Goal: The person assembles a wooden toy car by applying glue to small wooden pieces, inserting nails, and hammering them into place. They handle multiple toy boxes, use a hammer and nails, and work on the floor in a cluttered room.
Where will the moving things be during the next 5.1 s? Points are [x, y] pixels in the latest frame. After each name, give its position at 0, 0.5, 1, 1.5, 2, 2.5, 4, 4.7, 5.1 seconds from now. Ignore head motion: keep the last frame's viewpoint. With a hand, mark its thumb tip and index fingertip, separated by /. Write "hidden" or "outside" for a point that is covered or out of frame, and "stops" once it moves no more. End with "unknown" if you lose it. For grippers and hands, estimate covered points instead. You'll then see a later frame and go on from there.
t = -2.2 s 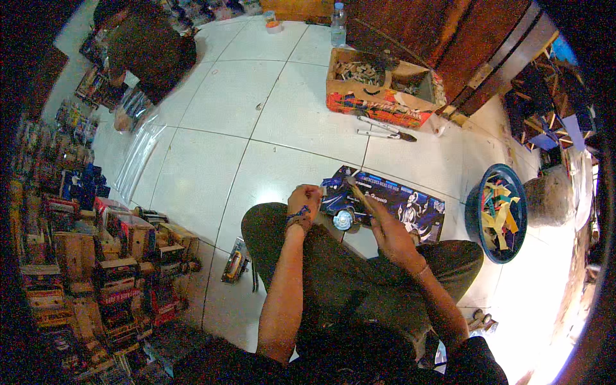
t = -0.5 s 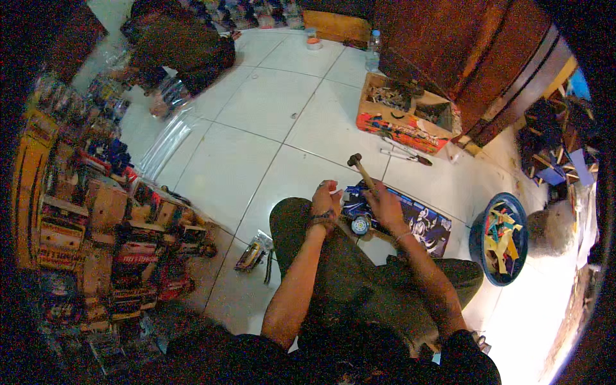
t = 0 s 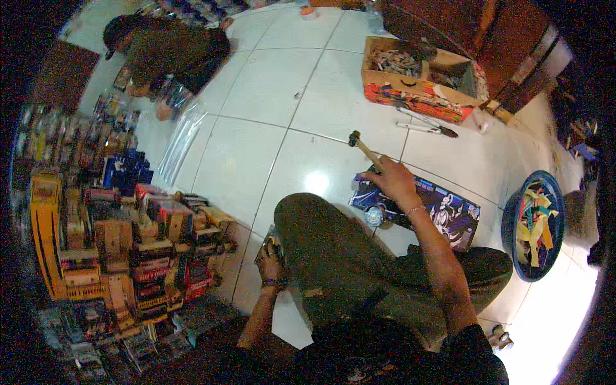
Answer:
blue and black wooden toy bus: [419, 208] [418, 208] [418, 210] [418, 213] [417, 214] [421, 209] [427, 190] [420, 202] [421, 201]
wooden-handled hammer: [370, 155] [363, 158] [358, 159] [357, 158] [355, 158] [376, 153] [503, 216] stops
metal staple gun: [270, 248] [289, 168] [333, 177] [346, 173] [345, 173] [316, 166] [292, 180] stops
left hand: [285, 258]/[271, 244] [281, 185]/[273, 175] [323, 188]/[314, 177] [329, 186]/[319, 172] [328, 186]/[315, 167] [298, 176]/[295, 160] [354, 190]/[362, 174] [386, 63]/[385, 63] [387, 61]/[386, 61]
right hand: [363, 175]/[380, 167] [360, 196]/[379, 170] [359, 194]/[376, 173] [359, 188]/[373, 174] [357, 190]/[371, 176] [373, 178]/[391, 165] [490, 219]/[485, 215] [493, 217]/[488, 213] [490, 218]/[491, 211]

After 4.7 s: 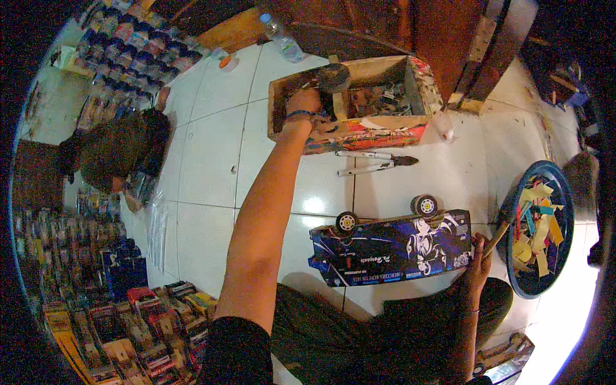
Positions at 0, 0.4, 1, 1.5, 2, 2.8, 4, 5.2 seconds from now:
blue and black wooden toy bus: [392, 248] [394, 244] [395, 237] [397, 235] [383, 250] [388, 247] [388, 246] [385, 250]
wooden-handled hammer: [495, 241] [496, 236] [496, 232] [505, 235] [397, 252] [382, 257] [356, 268] [344, 268]
left hand: [315, 94]/[315, 94] [314, 93]/[314, 92] [284, 98]/[284, 87] [277, 140]/[285, 141] [319, 241]/[324, 233] [323, 244]/[321, 237] stops
right hand: [482, 243]/[477, 235] [480, 242]/[481, 230] [479, 238]/[477, 227] [489, 243]/[489, 233] [382, 269]/[384, 257] [368, 273]/[372, 266] [364, 293]/[366, 270] [358, 293]/[355, 266]

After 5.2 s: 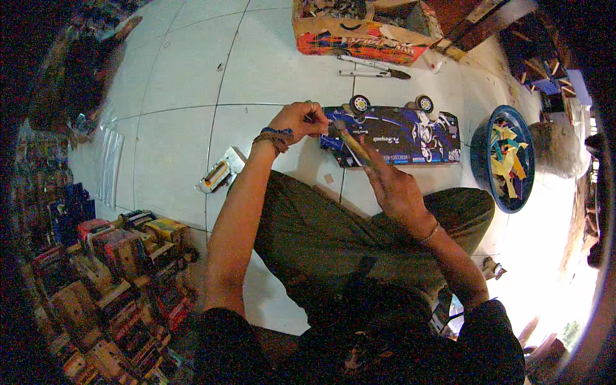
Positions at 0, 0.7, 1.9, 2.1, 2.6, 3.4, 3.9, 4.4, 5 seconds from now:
wooden-handled hammer: [355, 148] [358, 127] [316, 102] [315, 101] [316, 101] [318, 101] [316, 102] [468, 123] [466, 145]
metal staple gun: [221, 171] [221, 171] [235, 139] [288, 150] [301, 147] [303, 145] [279, 143] [188, 204] [201, 210]
left hand: [329, 130]/[324, 124] [329, 129]/[324, 125] [233, 159]/[225, 142] [277, 162]/[270, 145] [290, 160]/[279, 145] [300, 158]/[270, 146] [276, 154]/[257, 141] [204, 201]/[193, 193] [379, 163]/[395, 104]
right hand: [369, 177]/[369, 145] [359, 150]/[363, 137] [325, 136]/[332, 117] [323, 134]/[329, 114] [322, 137]/[328, 117] [322, 133]/[330, 117] [322, 131]/[330, 115] [456, 138]/[457, 136] [459, 154]/[452, 151]

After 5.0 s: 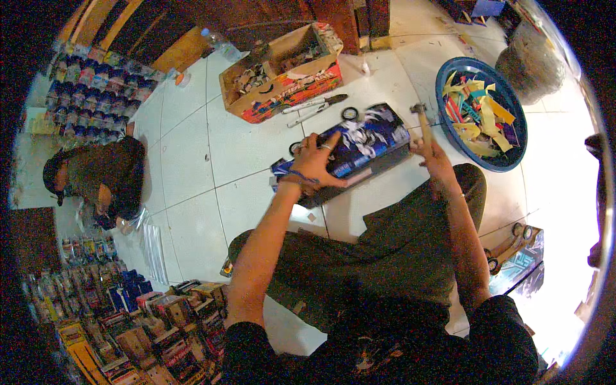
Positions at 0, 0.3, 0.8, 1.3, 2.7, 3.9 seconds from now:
blue and black wooden toy bus: [345, 152] [338, 151] [340, 136] stops
wooden-handled hammer: [424, 128] [421, 126] [390, 148] [393, 155] stops
left hand: [344, 188]/[337, 130] [324, 151]/[332, 149] [313, 175]/[314, 164] [334, 210]/[320, 201] [330, 210]/[321, 205] [334, 216]/[325, 215]
right hand: [421, 140]/[418, 140] [410, 136]/[419, 134] [394, 178]/[393, 165] [375, 206]/[379, 197] [379, 203]/[380, 198] [388, 129]/[389, 125]

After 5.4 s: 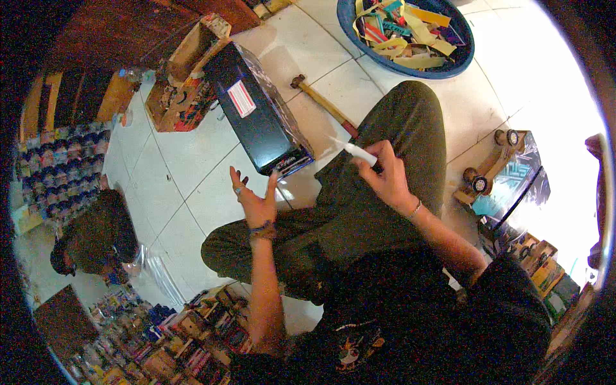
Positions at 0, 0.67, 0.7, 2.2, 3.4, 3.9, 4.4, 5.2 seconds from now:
small white glue bottle: [359, 152] [362, 150] [362, 150] [346, 165] [338, 164] [338, 165] [338, 164] [352, 146]
left hand: [279, 177]/[231, 170] [307, 144]/[248, 156] [306, 144]/[248, 156] [270, 184]/[253, 175] [270, 189]/[260, 183] stops
right hand: [359, 162]/[369, 150] [360, 156]/[370, 150] [360, 156]/[370, 150] [352, 168]/[355, 158] [340, 173]/[342, 161] [338, 176]/[345, 166] [335, 177]/[346, 167] [348, 154]/[352, 143]

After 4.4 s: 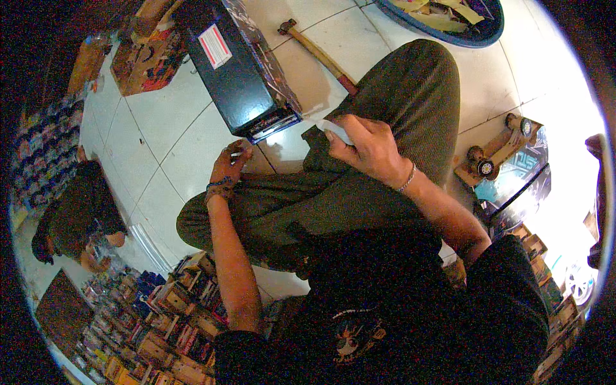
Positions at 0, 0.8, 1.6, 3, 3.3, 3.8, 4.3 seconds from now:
small white glue bottle: [334, 131] [354, 111] [366, 92] [359, 84] stops
right hand: [328, 143]/[342, 132] [345, 117]/[351, 103] [367, 89]/[362, 85] [347, 80]/[354, 88] [344, 80]/[352, 88] stops

